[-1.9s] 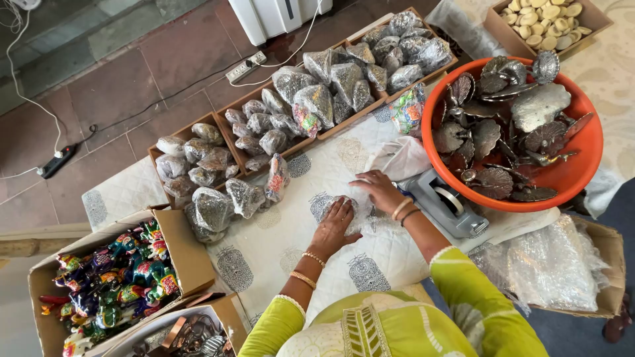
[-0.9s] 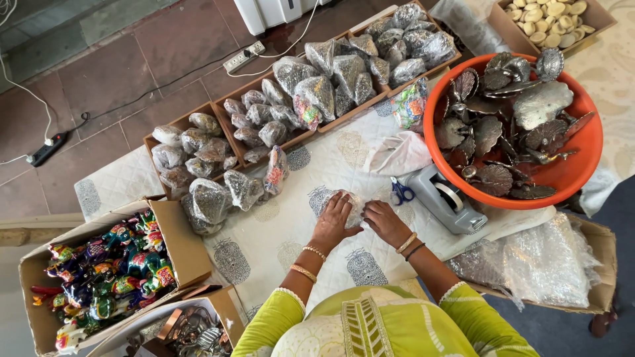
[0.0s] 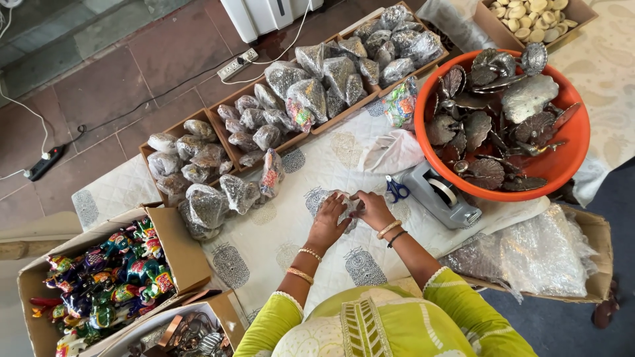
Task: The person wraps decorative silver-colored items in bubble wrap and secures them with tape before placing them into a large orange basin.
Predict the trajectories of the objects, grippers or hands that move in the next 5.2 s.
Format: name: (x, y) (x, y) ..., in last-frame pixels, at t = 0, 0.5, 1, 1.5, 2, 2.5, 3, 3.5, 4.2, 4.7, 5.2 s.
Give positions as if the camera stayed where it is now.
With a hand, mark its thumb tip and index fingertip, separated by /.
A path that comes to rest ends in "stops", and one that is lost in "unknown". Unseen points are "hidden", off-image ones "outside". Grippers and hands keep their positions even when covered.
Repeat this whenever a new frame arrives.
left hand: (349, 220)/(346, 207) (349, 218)/(345, 193) (349, 218)/(347, 199) (350, 221)/(348, 199) (350, 220)/(347, 198) (346, 221)/(342, 199) stops
right hand: (350, 215)/(352, 200) (349, 214)/(350, 203) (350, 214)/(351, 204) (355, 220)/(356, 202) (379, 242)/(369, 230) (469, 208)/(468, 203) (467, 211)/(468, 207) (470, 224)/(471, 219) (381, 237)/(382, 236) (347, 216)/(346, 210) (343, 217)/(347, 202)

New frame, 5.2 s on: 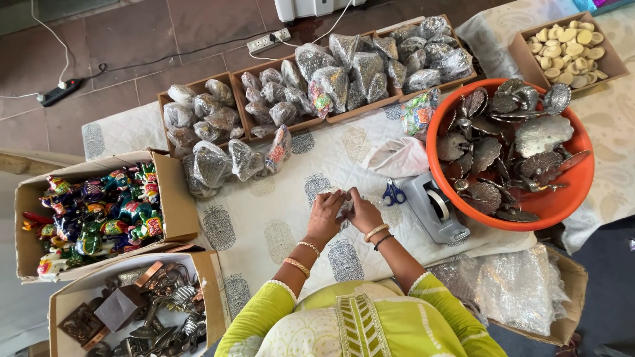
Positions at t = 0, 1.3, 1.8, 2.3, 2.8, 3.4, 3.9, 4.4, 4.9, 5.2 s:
right hand: (344, 210)/(350, 197) (347, 210)/(349, 195) (349, 211)/(345, 204) (352, 214)/(343, 205) (350, 211)/(349, 196) (448, 213)/(449, 208) (460, 233)/(464, 230) (465, 236)/(468, 235) (467, 246)/(469, 246) (453, 252)/(451, 252)

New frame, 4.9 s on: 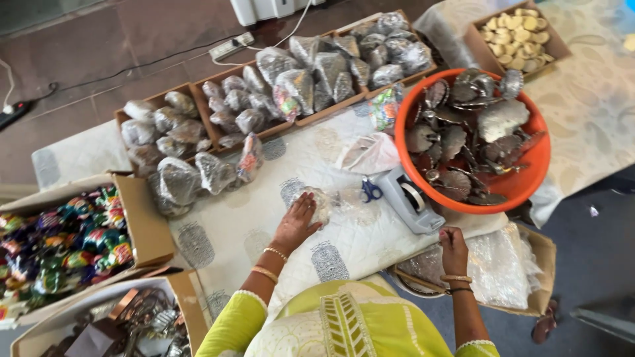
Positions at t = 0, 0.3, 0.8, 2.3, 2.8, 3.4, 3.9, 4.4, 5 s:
bubble-wrapped silver ornament: (317, 205) (321, 204) (318, 205) (317, 207) (317, 207) (319, 207) (329, 213) stops
left hand: (322, 224)/(313, 202) (323, 223)/(315, 202) (322, 224)/(314, 203) (322, 227)/(315, 205) (322, 225)/(313, 204) (323, 229)/(315, 200) (320, 229)/(327, 198) (320, 231)/(334, 208) (318, 231)/(332, 207)
right hand: (441, 231)/(443, 230) (429, 238)/(427, 239) (332, 210)/(333, 210) (322, 206)/(322, 196) (321, 205)/(327, 194) (323, 211)/(324, 194) (347, 205)/(350, 186) (349, 208)/(350, 197) (346, 235)/(340, 203)

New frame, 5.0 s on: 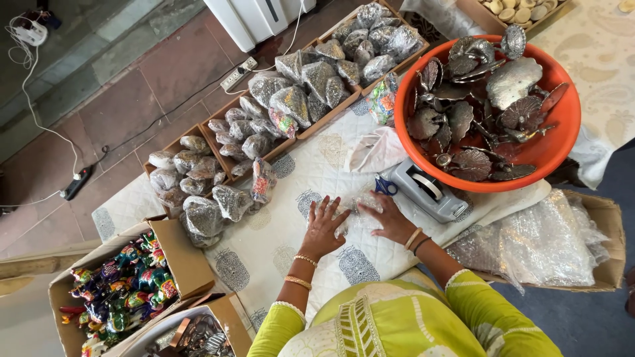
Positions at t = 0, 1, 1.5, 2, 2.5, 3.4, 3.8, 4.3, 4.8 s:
bubble-wrapped silver ornament: (350, 213) (344, 219) (346, 214) (347, 217) (349, 217) (340, 235) (341, 237) (336, 240) (332, 240)
left hand: (340, 237)/(349, 211) (340, 237)/(347, 214) (338, 235)/(351, 214) (340, 236)/(350, 211) (347, 235)/(346, 209) (332, 224)/(319, 203) (329, 216)/(317, 209) (325, 216)/(314, 215) (330, 219)/(316, 211)
right hand: (370, 235)/(357, 204) (355, 221)/(347, 213) (346, 220)/(352, 196) (352, 220)/(357, 202) (365, 214)/(366, 194) (348, 207)/(347, 198) (347, 217)/(339, 203) (340, 210)/(332, 203) (333, 218)/(330, 204)

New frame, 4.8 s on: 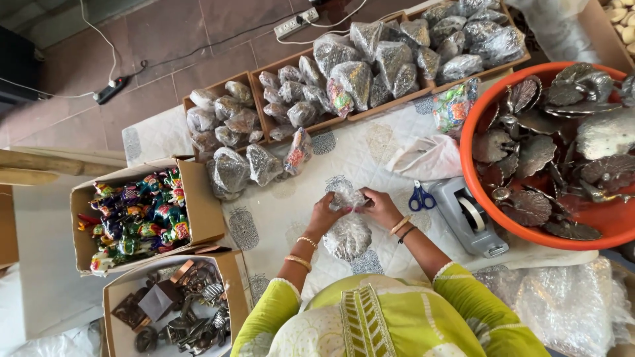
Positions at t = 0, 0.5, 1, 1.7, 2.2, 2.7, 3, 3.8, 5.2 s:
left hand: (351, 209)/(338, 196) (352, 208)/(339, 190) (348, 208)/(341, 200) (350, 209)/(346, 206) (348, 207)/(338, 191) (354, 209)/(342, 190) (352, 209)/(344, 190) (351, 209)/(344, 185) (352, 197)/(344, 194)
right hand: (354, 209)/(355, 194) (352, 205)/(354, 192) (353, 204)/(351, 192) (358, 195)/(352, 192) (354, 201)/(356, 191) (354, 200)/(364, 191) (352, 199)/(358, 191) (366, 202)/(367, 193) (356, 195)/(360, 198)

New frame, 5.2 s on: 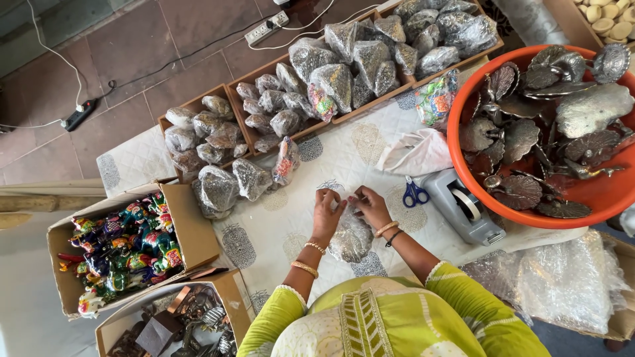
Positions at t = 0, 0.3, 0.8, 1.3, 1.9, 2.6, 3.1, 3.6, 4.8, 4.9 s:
bubble-wrapped silver ornament: (350, 234) (347, 234) (341, 234) (343, 238) (347, 241) (353, 240) (339, 235) (346, 246) stops
left hand: (346, 202)/(338, 200) (340, 203)/(332, 193) (326, 198)/(321, 188) (334, 213)/(328, 206) (340, 216)/(338, 214) (339, 214)/(337, 204) (334, 213)/(338, 209) (341, 228)/(342, 224) (342, 231)/(344, 228) (342, 235)/(344, 224)
right hand: (350, 200)/(353, 202) (346, 206)/(350, 204) (347, 210)/(335, 203) (350, 220)/(336, 211) (351, 218)/(342, 200) (349, 214)/(344, 208) (352, 216)/(340, 207) (349, 224)/(347, 223) (362, 234)/(356, 226) (362, 236)/(356, 229)

